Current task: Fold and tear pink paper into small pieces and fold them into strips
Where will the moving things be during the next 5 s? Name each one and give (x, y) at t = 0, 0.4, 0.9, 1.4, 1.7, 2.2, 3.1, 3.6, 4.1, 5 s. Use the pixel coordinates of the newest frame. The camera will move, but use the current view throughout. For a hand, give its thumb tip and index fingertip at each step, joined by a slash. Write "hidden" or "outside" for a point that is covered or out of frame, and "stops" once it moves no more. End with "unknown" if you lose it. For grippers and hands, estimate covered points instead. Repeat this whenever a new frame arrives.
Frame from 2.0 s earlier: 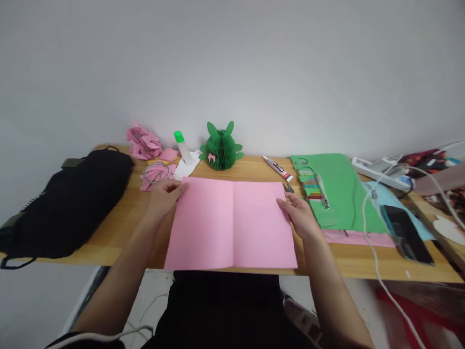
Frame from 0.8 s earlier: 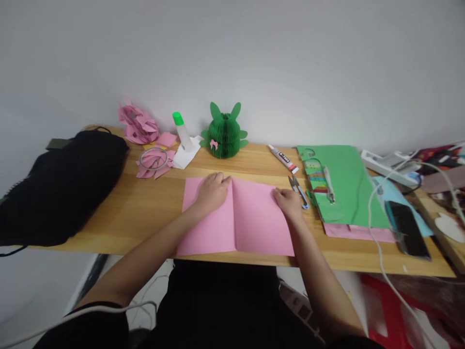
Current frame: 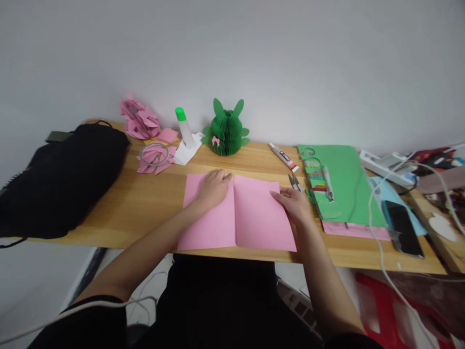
pink paper piece: (262, 213) (263, 213) (264, 215) (263, 210) (262, 212) (264, 212) (275, 223) (280, 212) (245, 193) (266, 151)
left hand: (223, 182)/(231, 177) (224, 182)/(231, 177) (223, 183)/(229, 178) (224, 191)/(227, 190) (223, 192)/(227, 191) (223, 192)/(228, 192) (224, 192)/(230, 187) (235, 185)/(235, 176) unknown
right hand: (271, 190)/(273, 191) (272, 196)/(279, 193) (274, 203)/(282, 196) (274, 210)/(283, 199) (274, 212)/(283, 201) (277, 220)/(289, 207) (288, 242)/(292, 232) (310, 228)/(304, 218) (272, 168)/(269, 157) (295, 136)/(294, 122)

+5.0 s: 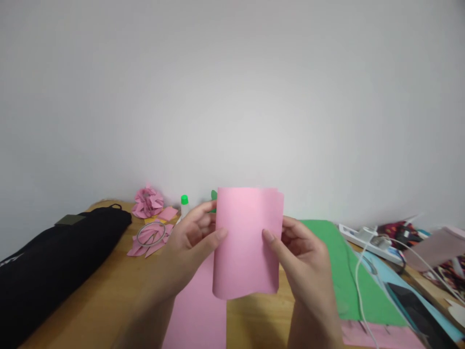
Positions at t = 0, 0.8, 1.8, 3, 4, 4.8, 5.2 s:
pink paper piece: (248, 242) (251, 251) (248, 253) (249, 250) (248, 249) (250, 253) (243, 253)
left hand: (226, 226)/(226, 202) (233, 230)/(234, 214) (235, 235)/(233, 219) (234, 234)/(232, 220) (234, 236)/(233, 221) (226, 219)/(225, 223) (220, 217)/(220, 217)
right hand: (266, 231)/(264, 219) (279, 230)/(277, 231) (281, 228)/(279, 227) (278, 230)/(277, 226) (279, 229)/(277, 225) (280, 230)/(282, 224) (276, 232)/(276, 233)

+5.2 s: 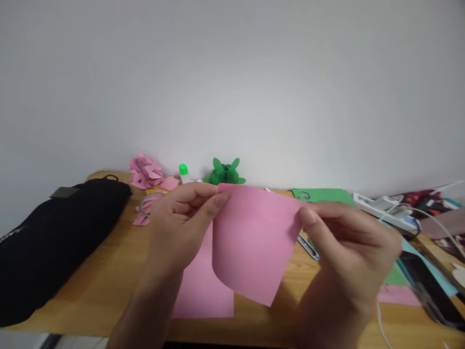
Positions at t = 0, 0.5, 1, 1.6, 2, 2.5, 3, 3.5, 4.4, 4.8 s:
pink paper piece: (254, 239) (250, 209) (248, 210) (249, 213) (250, 215) (251, 216) (248, 216) (248, 218) (253, 245) (252, 247)
left hand: (223, 194)/(224, 194) (239, 197)/(235, 199) (224, 184)/(223, 189) (223, 184)/(221, 188) (220, 186)/(220, 189) (219, 188)/(219, 189) (220, 188)/(222, 191) (223, 189)/(225, 194) (250, 219)/(252, 234) (250, 223)/(252, 233)
right hand: (299, 213)/(299, 216) (301, 204)/(300, 208) (303, 202)/(303, 203) (306, 202)/(306, 205) (307, 205)/(307, 207) (307, 211)/(307, 208) (304, 209)/(304, 212) (304, 207)/(303, 205) (268, 224)/(267, 230) (273, 224)/(272, 232)

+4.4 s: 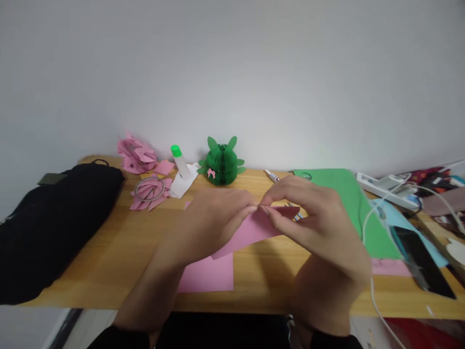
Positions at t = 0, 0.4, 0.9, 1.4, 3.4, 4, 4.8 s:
pink paper piece: (251, 229) (250, 231) (243, 217) (247, 225) (253, 232) (271, 188) (273, 192)
left hand: (247, 202)/(250, 217) (247, 206)/(250, 216) (233, 194)/(235, 205) (242, 200)/(247, 208) (249, 208)/(234, 229) (229, 184)/(221, 202) (229, 180)/(234, 163)
right hand: (267, 207)/(266, 213) (273, 207)/(272, 215) (319, 190)/(319, 194) (280, 200)/(278, 206) (286, 197)/(283, 204) (314, 180)/(310, 163) (308, 186)/(303, 168)

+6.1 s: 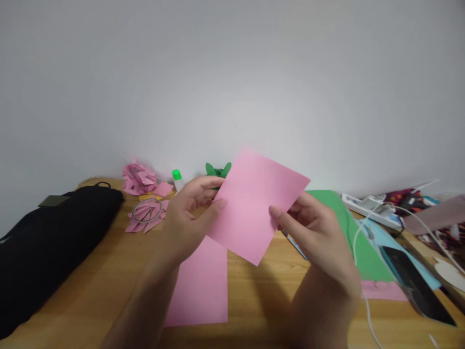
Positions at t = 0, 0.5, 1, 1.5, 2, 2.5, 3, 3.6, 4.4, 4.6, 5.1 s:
pink paper piece: (254, 205) (256, 205) (257, 202) (251, 208) (248, 207) (248, 202) (258, 202) (248, 269) stops
left hand: (224, 199)/(224, 183) (224, 203)/(231, 184) (230, 205)/(233, 185) (219, 196)/(222, 190) (214, 193)/(212, 187) (247, 219)/(239, 192) (231, 207)/(229, 218) (197, 260)/(204, 241) (218, 253)/(225, 239) stops
right hand: (273, 209)/(269, 205) (271, 208)/(268, 196) (270, 208)/(263, 196) (273, 207)/(265, 198) (278, 204)/(273, 201) (259, 213)/(259, 196) (278, 196)/(266, 203) (251, 254)/(257, 263) (256, 243)/(256, 243) (256, 247)/(257, 247) (259, 246)/(258, 250)

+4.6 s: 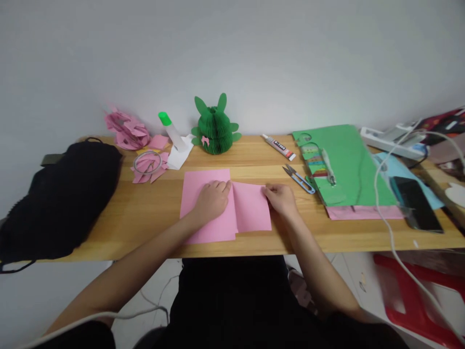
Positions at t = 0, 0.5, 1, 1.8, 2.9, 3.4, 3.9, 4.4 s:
large pink paper piece: (207, 207) (207, 207) (207, 207) (207, 207) (207, 207) (207, 207) (208, 206) (202, 215)
pink paper piece: (251, 207) (253, 207) (255, 206) (256, 205) (261, 211) (279, 214) (264, 196) (265, 191)
small pink paper piece: (219, 207) (219, 208) (220, 208) (219, 210) (217, 208) (218, 208) (218, 208) (228, 202)
left hand: (224, 195)/(229, 183) (223, 196)/(230, 184) (223, 196)/(229, 184) (224, 196)/(230, 184) (223, 195)/(230, 184) (200, 187)/(207, 181) (195, 235)/(191, 206) (198, 261)/(188, 222)
right hand: (259, 189)/(261, 189) (262, 187)/(261, 191) (261, 195)/(266, 192) (263, 203)/(271, 196) (271, 213)/(278, 209) (291, 219)/(294, 215) (248, 211)/(249, 190) (231, 225)/(233, 202)

